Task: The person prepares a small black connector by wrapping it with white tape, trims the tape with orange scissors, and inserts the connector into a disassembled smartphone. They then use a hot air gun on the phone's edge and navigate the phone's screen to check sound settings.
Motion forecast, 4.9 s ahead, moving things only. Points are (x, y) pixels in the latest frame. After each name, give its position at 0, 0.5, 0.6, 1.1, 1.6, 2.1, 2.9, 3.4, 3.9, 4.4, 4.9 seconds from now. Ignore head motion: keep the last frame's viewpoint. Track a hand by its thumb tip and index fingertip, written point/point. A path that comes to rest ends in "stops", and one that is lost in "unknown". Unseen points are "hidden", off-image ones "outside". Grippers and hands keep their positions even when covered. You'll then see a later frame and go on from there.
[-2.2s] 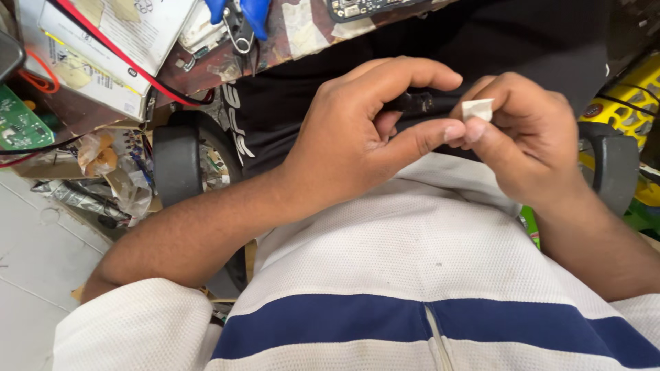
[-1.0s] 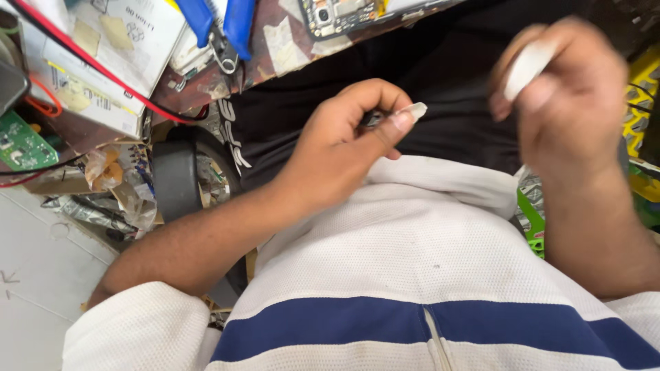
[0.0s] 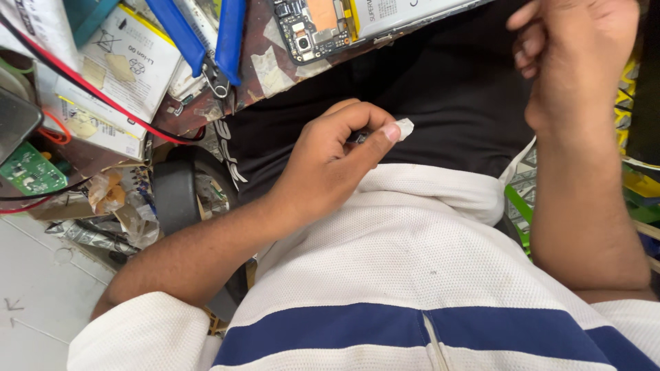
small black connector module: (359, 136) (370, 136) (371, 134) (376, 156) (386, 143) (353, 120) (383, 144) (396, 93) (403, 97) (415, 111) (418, 116)
small piece of white tape: (404, 128) (417, 114) (416, 114) (411, 114) (399, 134) (494, 44) (560, 30) (605, 21) (422, 113) (428, 114) (425, 126)
left hand: (397, 131)/(399, 140) (413, 127)/(418, 119) (409, 135)/(408, 123) (412, 130)/(401, 114) (397, 136)/(389, 124) (388, 111)/(399, 109) (377, 143)/(409, 77) (390, 112)/(394, 81) (398, 119)/(397, 95) (410, 135)/(405, 105) (412, 148)/(406, 131)
right hand: outside/(530, 33) (424, 116)/(426, 111) (422, 115)/(425, 111) (411, 117)/(422, 111) (401, 127)/(412, 128) (437, 123)/(494, 45) outside (602, 15)/(581, 36) (431, 125)/(422, 122) (429, 129)/(429, 122) (425, 135)/(427, 131)

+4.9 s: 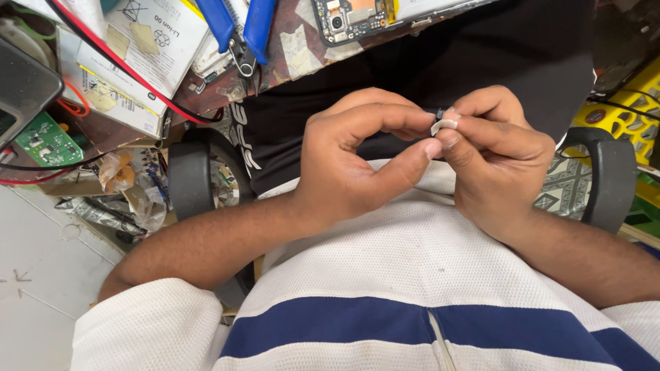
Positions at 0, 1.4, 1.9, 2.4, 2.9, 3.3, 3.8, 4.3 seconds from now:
small black connector module: (437, 115) (419, 125) (412, 134) (412, 150) (430, 107) (422, 123) (411, 147) (426, 124)
small piece of white tape: (443, 126) (420, 131) (411, 130) (422, 133) (429, 108) (426, 101) (401, 130) (398, 124)
left hand: (430, 146)/(425, 129) (417, 135)/(403, 130) (408, 139)/(394, 136) (406, 141)/(407, 140) (416, 123)/(415, 111) (416, 115)/(419, 119) (402, 134)/(400, 147) (417, 139)/(422, 116)
right hand: (441, 137)/(444, 133) (423, 140)/(430, 132) (428, 126)/(413, 123) (432, 139)/(426, 134) (440, 121)/(439, 110) (449, 118)/(441, 107) (413, 179)/(428, 155) (450, 125)/(450, 120)

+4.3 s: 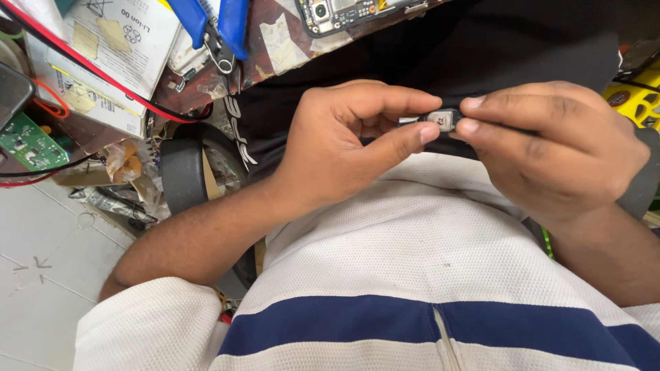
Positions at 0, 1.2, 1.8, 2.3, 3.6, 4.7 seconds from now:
small black connector module: (438, 120) (411, 121) (393, 112) hidden (541, 75) (518, 105)
orange-handled scissors: hidden hidden outside hidden (522, 136) (503, 146)
left hand: (429, 136)/(434, 111) (415, 129)/(412, 118) (405, 116)/(411, 110) outside (558, 103)/(530, 72) (537, 129)/(521, 105)
right hand: (464, 120)/(464, 116) (540, 90)/(616, 62) outside unknown

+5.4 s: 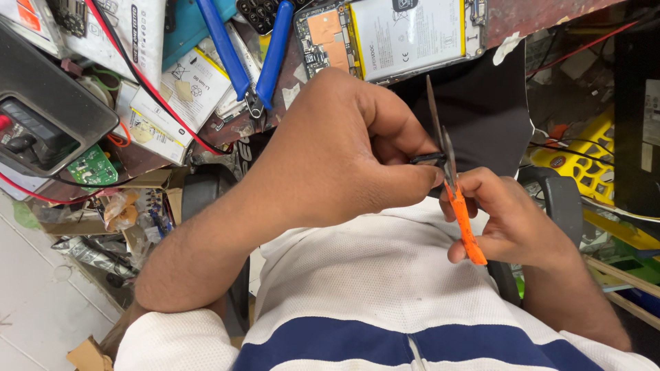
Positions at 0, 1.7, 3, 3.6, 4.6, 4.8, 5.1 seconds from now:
small black connector module: (429, 160) (367, 152) (387, 199) (379, 177) (526, 107) (520, 98) (542, 77)
small piece of white tape: hidden hidden hidden hidden (502, 99) (507, 92) (532, 68)
disassembled smartphone: (392, 37) (392, 37) (392, 37) (392, 37) (423, 37) (422, 44) (459, 64)
left hand: (432, 173)/(422, 164) (373, 156)/(372, 143) (376, 195)/(365, 230) (376, 175)/(377, 162) (395, 83)/outside (392, 84)/outside (423, 105)/outside
right hand: (453, 263)/(452, 198) outside (392, 193)/(404, 194) (386, 184)/(391, 168) (539, 114)/(537, 119) (526, 106)/(553, 104) (558, 90)/(564, 77)

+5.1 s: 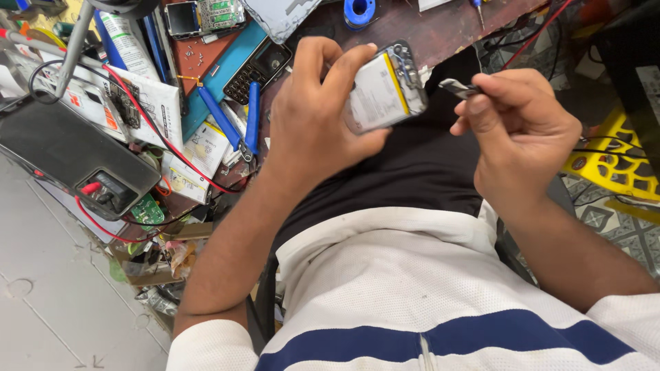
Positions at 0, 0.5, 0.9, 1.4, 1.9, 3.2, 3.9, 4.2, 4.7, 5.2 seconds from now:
small black connector module: (461, 90) (421, 154) (399, 186) (396, 194) (391, 201) (398, 213) stops
small piece of white tape: (451, 85) (410, 149) (390, 186) (392, 193) (385, 202) hidden hidden (378, 221) (382, 224) hidden
disassembled smartphone: (373, 95) (375, 186) (367, 207) (367, 209) (371, 214) (371, 212) (370, 217) stops
left hand: (378, 129)/(365, 50) (387, 174)/(366, 145) (392, 208)/(374, 172) (391, 211)/(378, 183) (380, 209)/(377, 197) (378, 225)/(377, 211) (382, 227)/(373, 215) (381, 223)/(375, 209) (388, 227)/(382, 209) (380, 220)/(378, 210)
right hand: (476, 97)/(478, 86) (440, 153)/(444, 140) (418, 181)/(423, 166) (413, 185)/(419, 172) (411, 198)/(412, 178) (424, 212)/(406, 192) (414, 214)/(401, 192) (429, 219)/(408, 200) (421, 220)/(405, 197) (416, 214)/(404, 189)

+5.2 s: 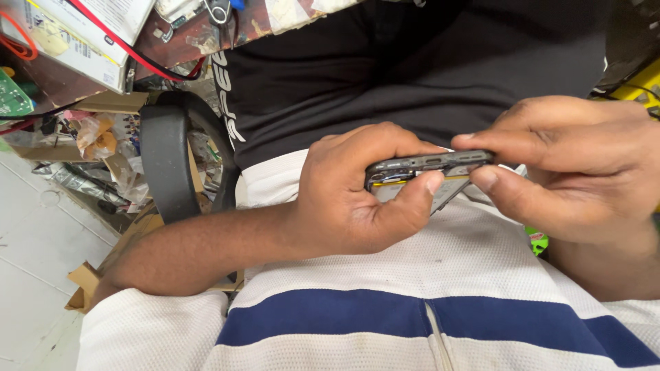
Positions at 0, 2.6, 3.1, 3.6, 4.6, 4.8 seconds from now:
small black connector module: (450, 171) (445, 90) (442, 79) (442, 78) outside outside
disassembled smartphone: (425, 177) (400, 159) (399, 150) (401, 147) (373, 101) (374, 92)
left hand: (436, 180)/(433, 161) (436, 107)/(432, 89) (432, 122)/(426, 29) (428, 121)/(425, 37) (419, 64)/(404, 44) (436, 92)/(405, 51)
right hand: (474, 171)/(469, 131) outside outside outside outside outside

